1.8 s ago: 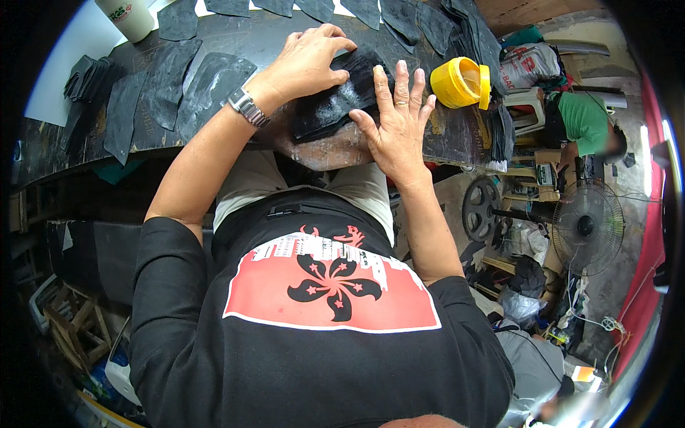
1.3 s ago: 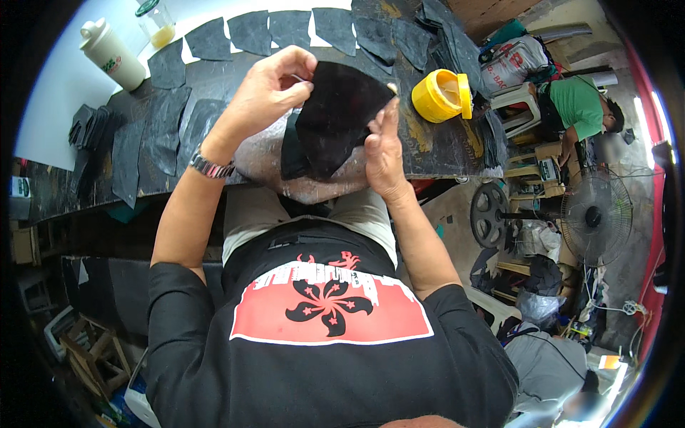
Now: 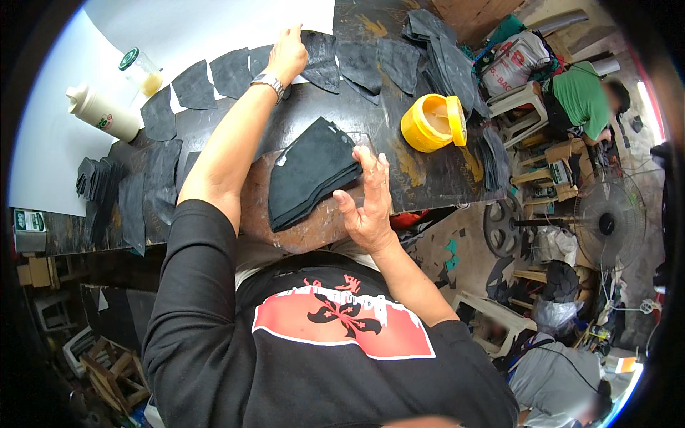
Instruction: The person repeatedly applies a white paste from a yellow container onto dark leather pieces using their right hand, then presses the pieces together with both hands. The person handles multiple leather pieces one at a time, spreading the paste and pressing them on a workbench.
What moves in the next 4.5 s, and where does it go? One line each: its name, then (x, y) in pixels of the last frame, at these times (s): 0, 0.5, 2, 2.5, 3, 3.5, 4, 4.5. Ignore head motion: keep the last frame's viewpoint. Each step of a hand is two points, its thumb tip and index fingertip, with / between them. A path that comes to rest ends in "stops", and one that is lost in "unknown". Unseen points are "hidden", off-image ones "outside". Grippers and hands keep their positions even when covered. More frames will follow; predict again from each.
dark leather piece: (320, 59) (264, 99) stops
left hand: (295, 40)/(298, 20) (314, 203)/(306, 132) (303, 163)/(315, 142) (302, 161)/(316, 140) (304, 163)/(317, 139) (303, 161)/(315, 141) (289, 176)/(297, 158) (291, 179)/(296, 162)
right hand: (331, 194)/(356, 151) (416, 130)/(439, 113) (313, 208)/(343, 163) (334, 188)/(352, 141) (298, 233)/(292, 183) (358, 171)/(331, 163) (331, 172)/(355, 128) (333, 157)/(329, 135)

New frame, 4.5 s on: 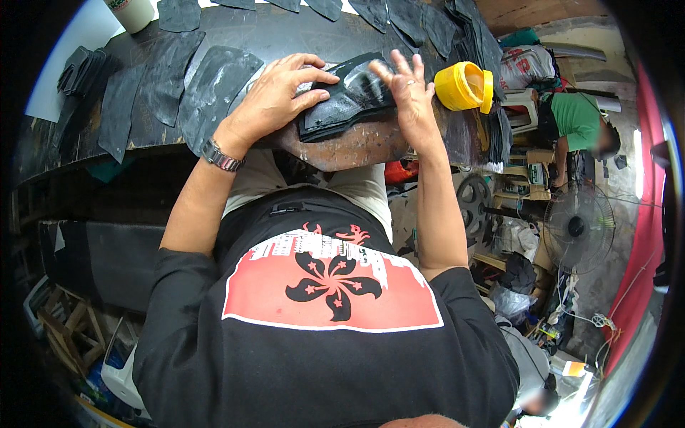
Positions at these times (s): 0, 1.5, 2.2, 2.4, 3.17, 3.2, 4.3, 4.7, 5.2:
dark leather piece: (345, 93) (345, 93) (345, 93) (345, 93) (345, 93) (345, 93) (345, 93) (347, 93) (355, 80)
left hand: (323, 96)/(332, 81) (318, 96)/(320, 37) (316, 95)/(323, 38) (307, 89)/(324, 49) (311, 83)/(328, 78) (311, 83)/(328, 78) (319, 78)/(324, 74) (337, 72)/(334, 54) (328, 60)/(331, 54)
right hand: (382, 83)/(370, 66) (374, 84)/(333, 82) (319, 123)/(323, 73) (314, 125)/(313, 81) (359, 118)/(344, 91) (361, 117)/(343, 90) (387, 153)/(365, 137) (366, 103)/(386, 72) (408, 105)/(434, 66)

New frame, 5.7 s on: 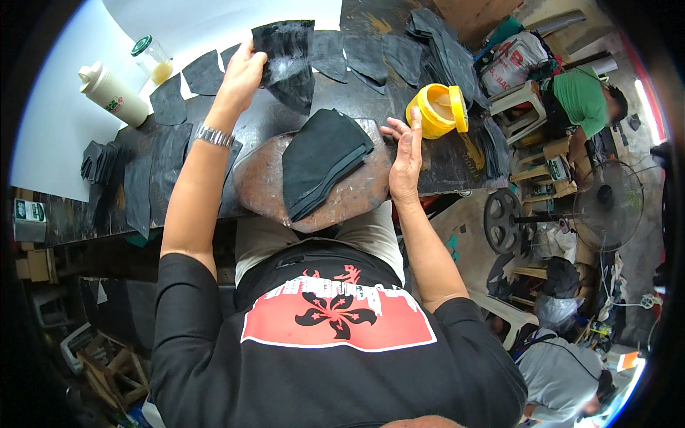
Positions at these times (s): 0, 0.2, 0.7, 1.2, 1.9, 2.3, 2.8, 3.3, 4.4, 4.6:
dark leather piece: (286, 60) (313, 55) (326, 52) (327, 54) (317, 69) stops
left hand: (266, 56)/(273, 44) (290, 43)/(293, 35) (307, 41)/(301, 32) (308, 47)/(307, 30) (331, 115)/(321, 67) (326, 195)/(309, 129) (332, 199)/(322, 143) (302, 159)/(299, 128) (311, 167)/(319, 138) (310, 161)/(319, 134)
right hand: (407, 131)/(414, 108) (409, 129)/(414, 107) (399, 130)/(403, 110) (394, 129)/(400, 110) (383, 131)/(393, 111) (405, 125)/(433, 100) (417, 116)/(437, 115) (429, 120)/(445, 121) (353, 172)/(369, 134) (350, 174)/(358, 133)

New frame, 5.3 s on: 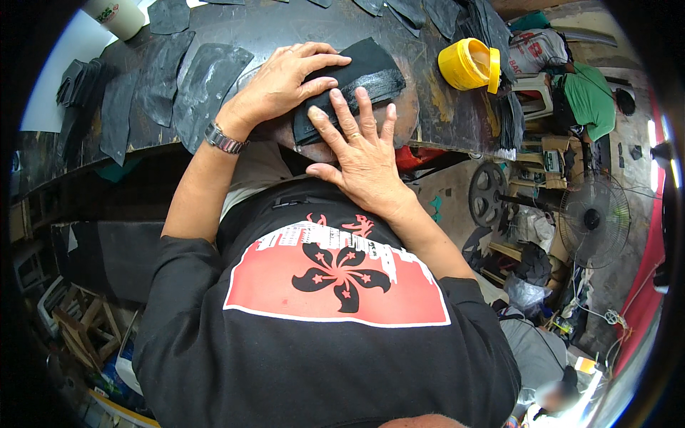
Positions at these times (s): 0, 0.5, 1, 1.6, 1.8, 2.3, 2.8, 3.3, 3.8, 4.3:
left hand: (331, 84)/(345, 60) (333, 83)/(335, 60) (325, 83)/(325, 73) (324, 84)/(333, 66) stops
right hand: (308, 172)/(311, 115) (442, 88)/(461, 67) (449, 71)/(463, 76) (460, 85)/(473, 75) (436, 92)/(442, 97) (374, 88)/(390, 55) (368, 101)/(382, 58) (361, 99)/(386, 56) (328, 138)/(348, 75) (415, 64)/(384, 54)

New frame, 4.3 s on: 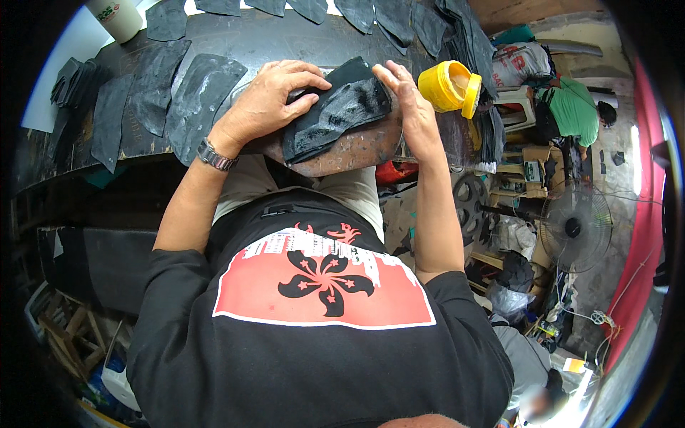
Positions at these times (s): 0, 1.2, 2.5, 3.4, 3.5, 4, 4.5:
left hand: (310, 99)/(325, 85) (313, 96)/(324, 64) (301, 117)/(307, 65) (307, 114)/(308, 64) (306, 113)/(308, 62) (308, 113)/(308, 67) (304, 113)/(309, 74)
right hand: (402, 83)/(373, 72) (330, 116)/(341, 69) (313, 138)/(312, 91) (306, 145)/(310, 93) (310, 147)/(307, 100) (327, 135)/(335, 95) (336, 140)/(334, 118)

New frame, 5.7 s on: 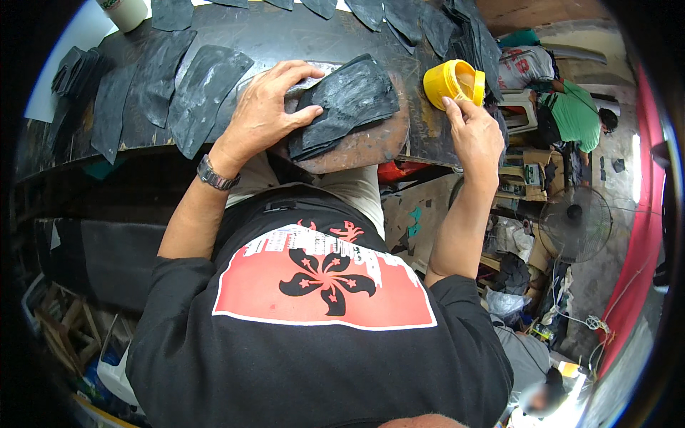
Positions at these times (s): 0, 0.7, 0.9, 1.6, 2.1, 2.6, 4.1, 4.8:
left hand: (313, 107)/(317, 71) (315, 114)/(323, 66) (313, 111)/(322, 66) (297, 95)/(316, 87) (305, 96)/(316, 88) (311, 94)/(311, 88) (316, 94)/(312, 88) (338, 79)/(346, 57)
right hand: (442, 98)/(453, 97) (318, 141)/(334, 92) (314, 133)/(322, 80) (306, 181)/(299, 131) (353, 162)/(348, 144) (327, 150)/(345, 103) (366, 107)/(380, 81) (354, 126)/(373, 75)

